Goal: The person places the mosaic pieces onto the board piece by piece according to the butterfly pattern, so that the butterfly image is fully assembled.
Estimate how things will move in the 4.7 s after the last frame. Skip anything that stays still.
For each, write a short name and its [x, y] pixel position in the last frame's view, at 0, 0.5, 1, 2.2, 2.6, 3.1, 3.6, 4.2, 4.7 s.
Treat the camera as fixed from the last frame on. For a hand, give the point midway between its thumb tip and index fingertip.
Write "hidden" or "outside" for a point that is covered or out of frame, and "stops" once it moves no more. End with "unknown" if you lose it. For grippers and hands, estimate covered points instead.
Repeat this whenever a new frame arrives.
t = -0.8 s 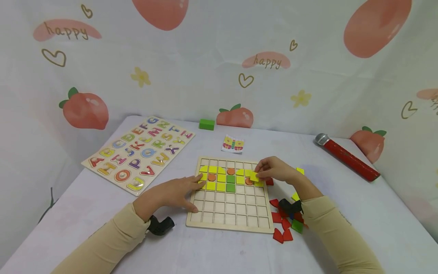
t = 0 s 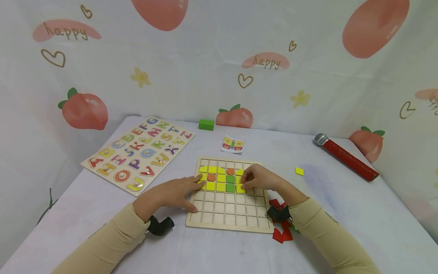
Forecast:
yellow square tile: [300, 171] [300, 171] hidden hidden [263, 180] [249, 188] stops
right hand: [240, 188] [240, 188] [263, 170] unknown

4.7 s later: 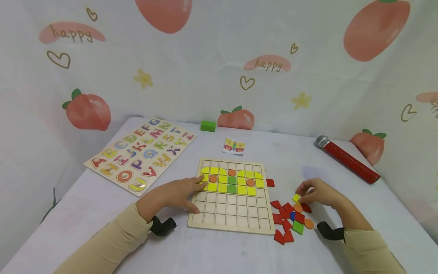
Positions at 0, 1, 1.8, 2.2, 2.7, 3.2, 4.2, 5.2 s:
yellow quarter-circle tile: [296, 198] [268, 186] [260, 191] stops
red quarter-circle tile: [276, 205] [276, 205] [276, 205] [276, 204] [265, 192] [211, 188] [201, 196] [201, 196]
right hand: [295, 199] [268, 186] [261, 192] [273, 205] [258, 195] [209, 187] [223, 188] [268, 180]

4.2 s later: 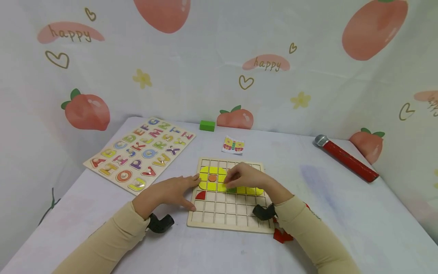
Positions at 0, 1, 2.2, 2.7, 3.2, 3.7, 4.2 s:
red square tile: hidden [270, 180] [210, 195] stops
right hand: [223, 187] [268, 180] [209, 194] [223, 193] [266, 198] [285, 209] [281, 201]

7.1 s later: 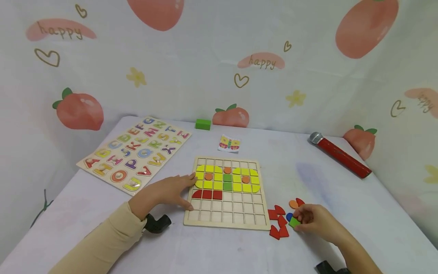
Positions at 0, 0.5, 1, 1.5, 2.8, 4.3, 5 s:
green square tile: [294, 222] [294, 224] [285, 216] [248, 201] [228, 196] stops
red square tile: [272, 215] [272, 215] [272, 215] [272, 215] [272, 215] [249, 197] [238, 197]
right hand: [293, 226] [294, 228] [283, 216] [246, 200] [233, 195] [248, 195] [239, 196]

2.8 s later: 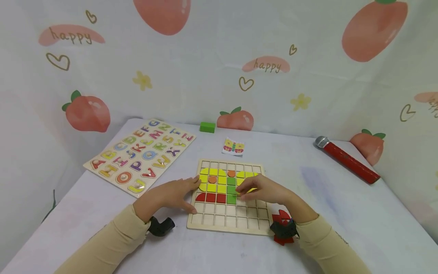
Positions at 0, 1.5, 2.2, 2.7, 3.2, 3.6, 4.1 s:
red square tile: [276, 218] [253, 200] [242, 200] stops
red square tile: hidden hidden hidden [304, 220] [304, 220] [304, 219] [294, 210]
right hand: [237, 198] [251, 199] [243, 199] [271, 204] [303, 213] [305, 222] [294, 210]

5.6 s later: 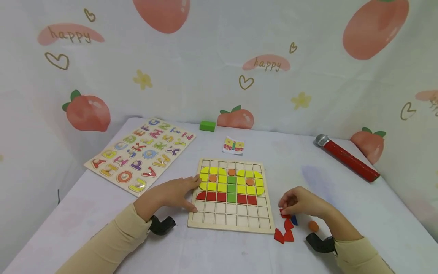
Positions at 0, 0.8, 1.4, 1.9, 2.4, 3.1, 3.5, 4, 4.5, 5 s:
red quarter-circle tile: [285, 214] [265, 201] [262, 201] stops
red quarter-circle tile: [288, 225] [288, 225] [288, 225] [288, 225] [285, 223] [280, 221] [276, 210] [270, 203] [264, 210] [262, 211]
right hand: [278, 212] [262, 200] [259, 201] [281, 219] [284, 225] [279, 222] [273, 209] [263, 206] [261, 208] [261, 210]

